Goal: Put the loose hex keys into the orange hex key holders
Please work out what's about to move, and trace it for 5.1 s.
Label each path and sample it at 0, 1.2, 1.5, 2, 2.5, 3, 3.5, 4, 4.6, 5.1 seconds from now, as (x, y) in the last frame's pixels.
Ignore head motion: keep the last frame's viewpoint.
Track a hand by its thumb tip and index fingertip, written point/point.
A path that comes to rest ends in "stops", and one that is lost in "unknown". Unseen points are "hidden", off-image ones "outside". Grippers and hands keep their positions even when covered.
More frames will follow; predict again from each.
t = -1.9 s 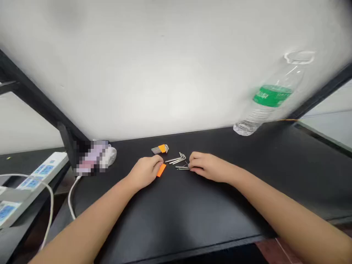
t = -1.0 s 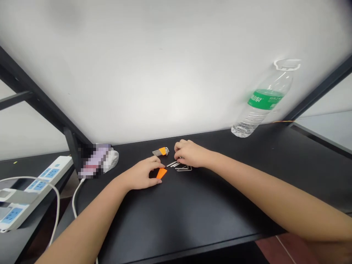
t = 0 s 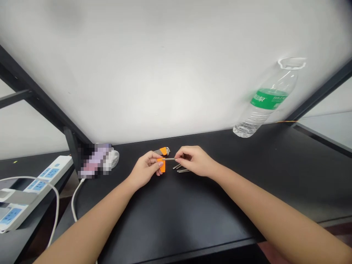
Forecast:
orange hex key holder: (162, 166) (163, 169) (167, 163) (172, 164) (165, 165) stops
largest silver hex key: (171, 159) (172, 162) (163, 157) (169, 157) (166, 156) (167, 156) hidden hidden hidden hidden
large silver hex key: (177, 166) hidden hidden hidden hidden (176, 166) (171, 158) (172, 159) (170, 157) (169, 158)
left hand: (164, 163)/(160, 160) (164, 158)/(164, 164) (147, 149)/(153, 160) (166, 170)/(158, 158) (167, 172)/(169, 157) stops
right hand: (178, 160)/(178, 162) (163, 162)/(159, 155) (167, 158)/(166, 152) (172, 157)/(172, 149) (173, 158)/(169, 149) (185, 166)/(184, 167) (180, 162)/(180, 163) (179, 158)/(177, 162) (173, 161)/(170, 154) (175, 159)/(178, 163)

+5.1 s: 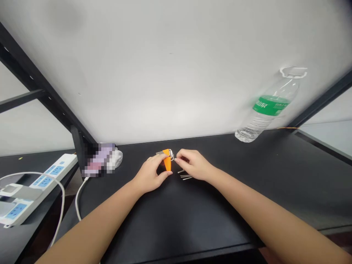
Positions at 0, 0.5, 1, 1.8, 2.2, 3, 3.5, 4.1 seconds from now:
medium silver hex key: (181, 172) (179, 163) (176, 164) (173, 162) hidden hidden hidden hidden
medium silver hex key: hidden hidden hidden hidden (186, 175) (184, 173) (176, 168) (176, 167)
right hand: (179, 160)/(181, 164) (187, 167)/(187, 168) (185, 167)/(186, 169) (179, 163)/(177, 163) (190, 170)/(189, 173) (201, 177)/(200, 181) (187, 171)/(186, 173) (184, 173)/(184, 172)

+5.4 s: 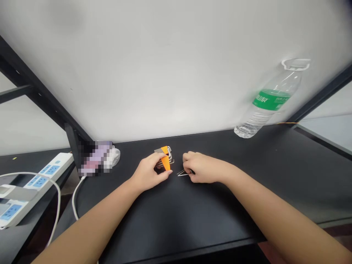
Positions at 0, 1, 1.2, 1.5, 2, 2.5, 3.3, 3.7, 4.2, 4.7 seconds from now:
small silver hex key: (181, 172) (175, 164) (175, 164) (172, 165) (172, 165) hidden hidden hidden hidden hidden
small silver hex key: hidden (181, 172) (181, 172) (181, 172) (181, 172) (181, 171) (174, 166) (173, 166) (173, 166) (171, 164)
right hand: (194, 173)/(192, 176) (186, 164)/(186, 167) (186, 166)/(186, 169) (179, 168)/(176, 173) (174, 165)/(172, 168) (190, 170)/(188, 173) (185, 168)/(185, 172) (184, 168)/(181, 171) (183, 166)/(177, 170) (176, 163)/(173, 168)

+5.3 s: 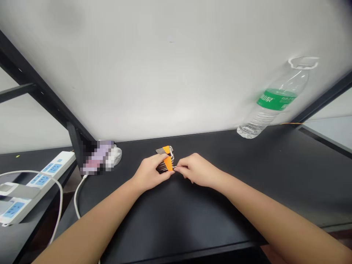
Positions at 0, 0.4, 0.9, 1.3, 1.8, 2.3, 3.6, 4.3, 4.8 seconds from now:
thinnest silver hex key: (178, 172) (178, 172) (177, 172) (175, 166) (174, 167) (176, 164) (175, 171) hidden hidden
left hand: (171, 172)/(170, 159) (170, 171)/(171, 159) (170, 171)/(169, 156) (169, 169)/(168, 155) (169, 169)/(168, 156) (170, 169)/(167, 155) (173, 174)/(171, 159) (174, 178)/(174, 165) (173, 177)/(173, 163)
right hand: (177, 169)/(183, 177) (176, 169)/(180, 174) (185, 172)/(186, 173) (185, 170)/(185, 174) (185, 170)/(187, 174) (179, 160)/(180, 161) (174, 171)/(177, 171) (175, 170)/(177, 172) (175, 167)/(175, 169)

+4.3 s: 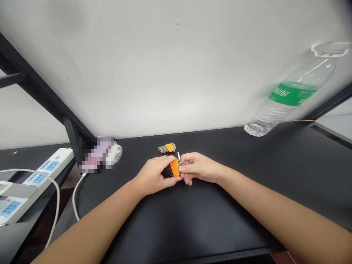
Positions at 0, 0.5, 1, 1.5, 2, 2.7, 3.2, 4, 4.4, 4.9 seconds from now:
orange hex key holder: (174, 168) (174, 165) (173, 165) (175, 169) (185, 165) (195, 155) (201, 149) stops
orange hex key holder: (169, 147) (169, 147) (169, 147) (169, 147) (169, 147) (174, 152) (173, 156) (169, 163) (169, 167) (172, 167)
bunch of large silver hex keys: (163, 149) (163, 149) (163, 149) (163, 149) (163, 149) (177, 151) (176, 155) (174, 163) (175, 164) (178, 164)
left hand: (178, 178)/(178, 164) (177, 176)/(177, 162) (177, 175)/(176, 159) (178, 178)/(177, 167) (170, 166)/(173, 151) (172, 169)/(177, 154) (172, 168)/(176, 162) (174, 168)/(173, 162) (175, 173)/(173, 166) (177, 174)/(174, 165)
right hand: (179, 170)/(181, 171) (180, 166)/(180, 168) (179, 164)/(180, 163) (181, 165)/(179, 168) (185, 169)/(181, 161) (190, 155)/(187, 146) (182, 166)/(174, 157) (177, 166)/(175, 164) (180, 168)/(176, 168) (178, 170)/(176, 164)

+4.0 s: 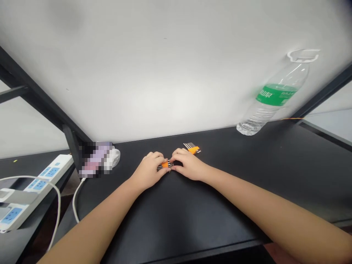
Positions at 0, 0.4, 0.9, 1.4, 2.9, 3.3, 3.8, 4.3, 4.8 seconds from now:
orange hex key holder: (165, 165) (165, 168) (167, 168) (167, 168) (167, 172) (168, 178) (168, 181) stops
bunch of large silver hex keys: (169, 164) (170, 165) (172, 165) (173, 165) (176, 162) stops
left hand: (170, 169)/(169, 164) (171, 174)/(169, 168) (173, 175)/(170, 167) (170, 175)/(170, 167) (170, 178)/(171, 172) (170, 184)/(168, 179) (171, 188)/(168, 182) stops
right hand: (172, 167)/(171, 165) (176, 168)/(172, 169) (174, 171)/(172, 165) (180, 166)/(178, 164) (176, 175)/(174, 176) (181, 175)/(181, 176) (187, 176)/(184, 174) (184, 173)/(182, 177) (185, 178)/(185, 181)

